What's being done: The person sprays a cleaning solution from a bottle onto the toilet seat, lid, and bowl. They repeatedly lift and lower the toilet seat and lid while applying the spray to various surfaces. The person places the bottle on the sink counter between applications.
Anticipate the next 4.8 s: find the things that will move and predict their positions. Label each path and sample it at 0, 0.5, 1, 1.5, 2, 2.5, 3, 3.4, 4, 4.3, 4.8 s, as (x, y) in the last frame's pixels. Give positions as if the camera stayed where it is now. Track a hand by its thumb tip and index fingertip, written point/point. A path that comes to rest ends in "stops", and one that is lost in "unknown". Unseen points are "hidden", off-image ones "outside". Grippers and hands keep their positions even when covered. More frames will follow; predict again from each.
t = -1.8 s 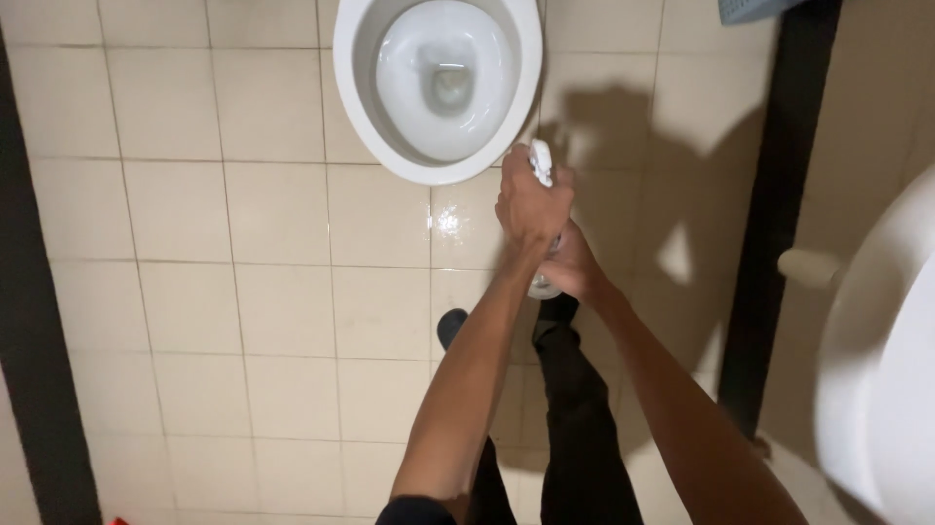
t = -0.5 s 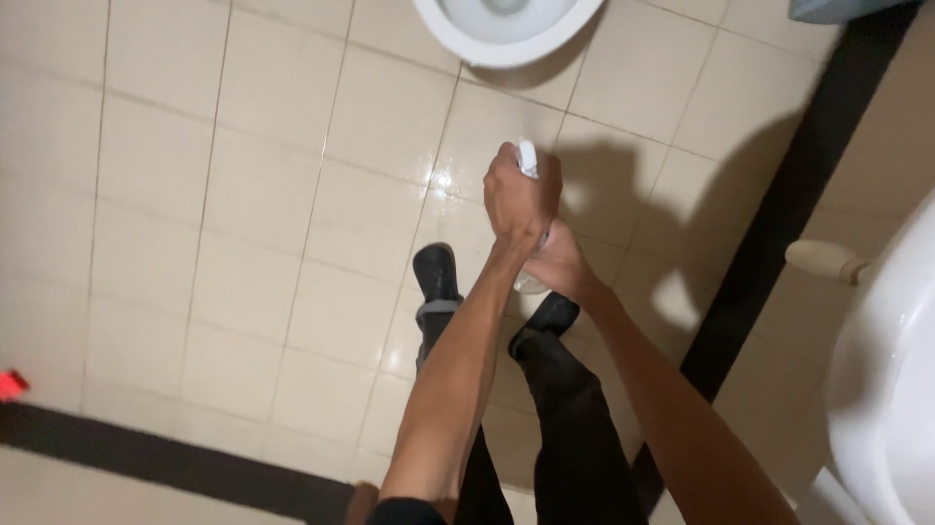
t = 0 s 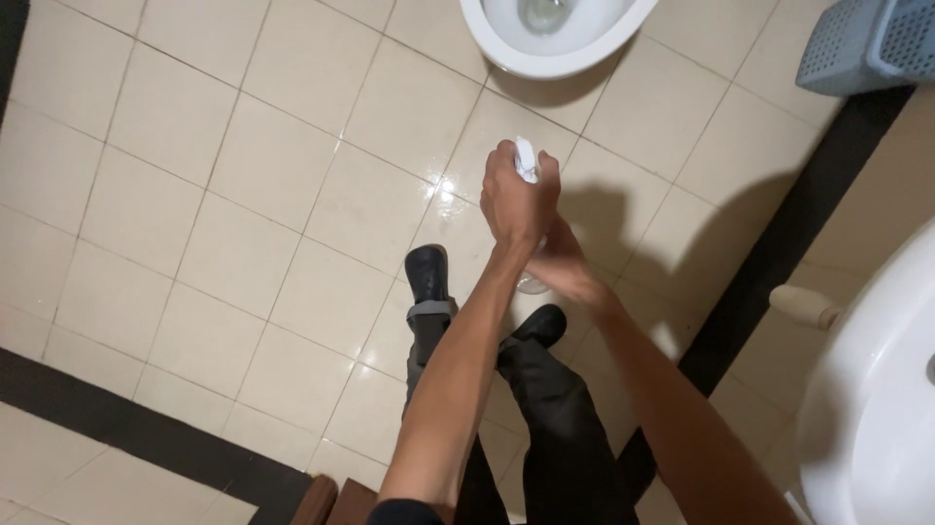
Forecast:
clear spray bottle with white trigger head: (532, 217) (528, 223) (523, 220) (522, 220) (531, 209) (533, 190) (535, 176) (540, 172) (543, 169) (548, 168) (573, 176)
left hand: (545, 156)/(524, 157) (544, 161)/(522, 168) (539, 160)/(516, 163) (545, 161)/(522, 162) (553, 154)/(536, 161) (557, 136)/(531, 116) (566, 117)/(542, 114) (569, 111)/(547, 113) (574, 112)/(553, 92) (581, 108)/(559, 113) (612, 122)/(585, 100)
right hand: (501, 253)/(516, 211) (503, 257)/(516, 209) (499, 257)/(511, 208) (491, 249)/(508, 214) (494, 234)/(508, 219) (492, 222)/(511, 186) (496, 200)/(513, 172) (496, 196)/(515, 166) (503, 197)/(525, 157) (513, 201)/(527, 161) (530, 207)/(557, 158)

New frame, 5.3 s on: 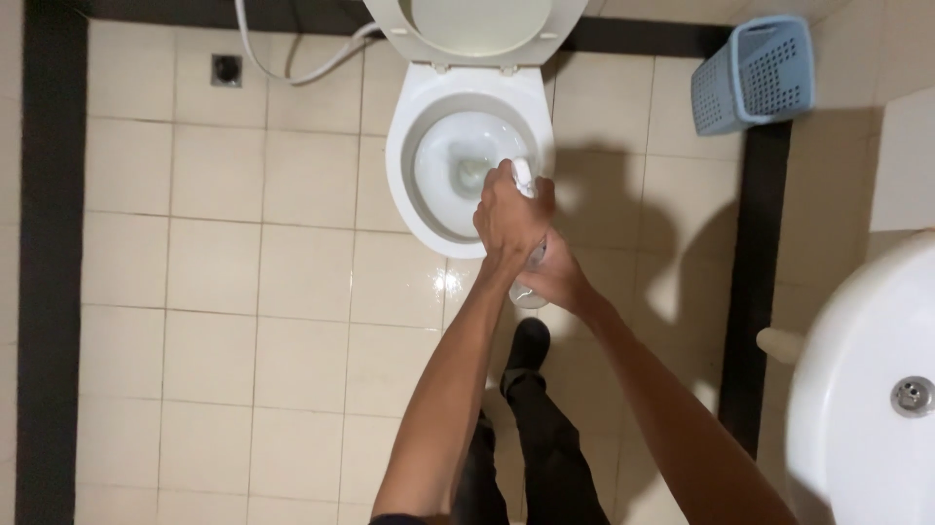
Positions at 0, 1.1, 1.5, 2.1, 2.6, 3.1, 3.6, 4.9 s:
clear spray bottle with white trigger head: (527, 238) (594, 420) (616, 509) outside outside outside outside outside
left hand: (543, 182)/(525, 181) (678, 357)/(612, 313) (740, 517)/(629, 397) outside outside outside outside outside
right hand: (508, 269)/(513, 225) (520, 452)/(552, 347) outside/(570, 420) outside outside outside outside outside

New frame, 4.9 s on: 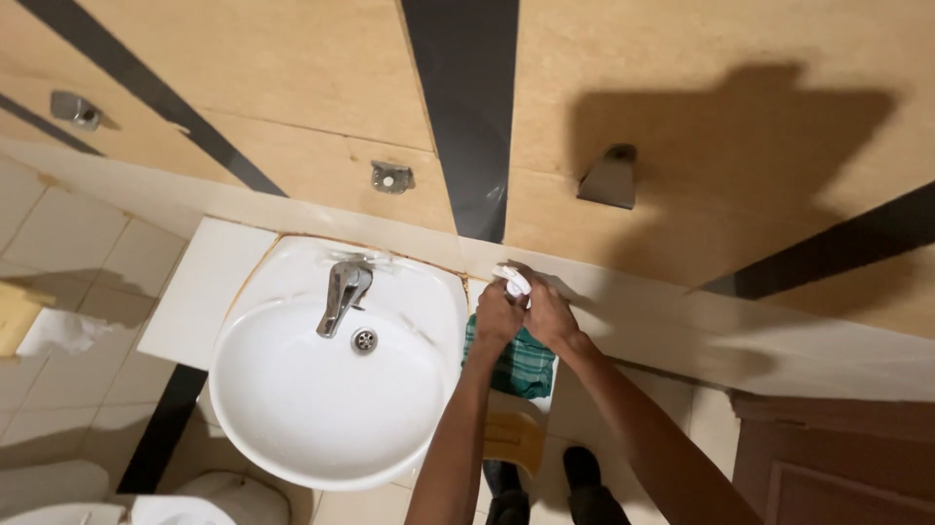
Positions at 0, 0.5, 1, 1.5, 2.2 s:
clear spray bottle with white trigger head: (517, 296) (531, 285) stops
left hand: (524, 296)/(515, 287) (537, 295)/(525, 276) (543, 295)/(525, 275) stops
right hand: (521, 299)/(508, 263) (537, 295)/(526, 264) (540, 296)/(528, 268) (544, 295)/(533, 277) (539, 302)/(531, 281)

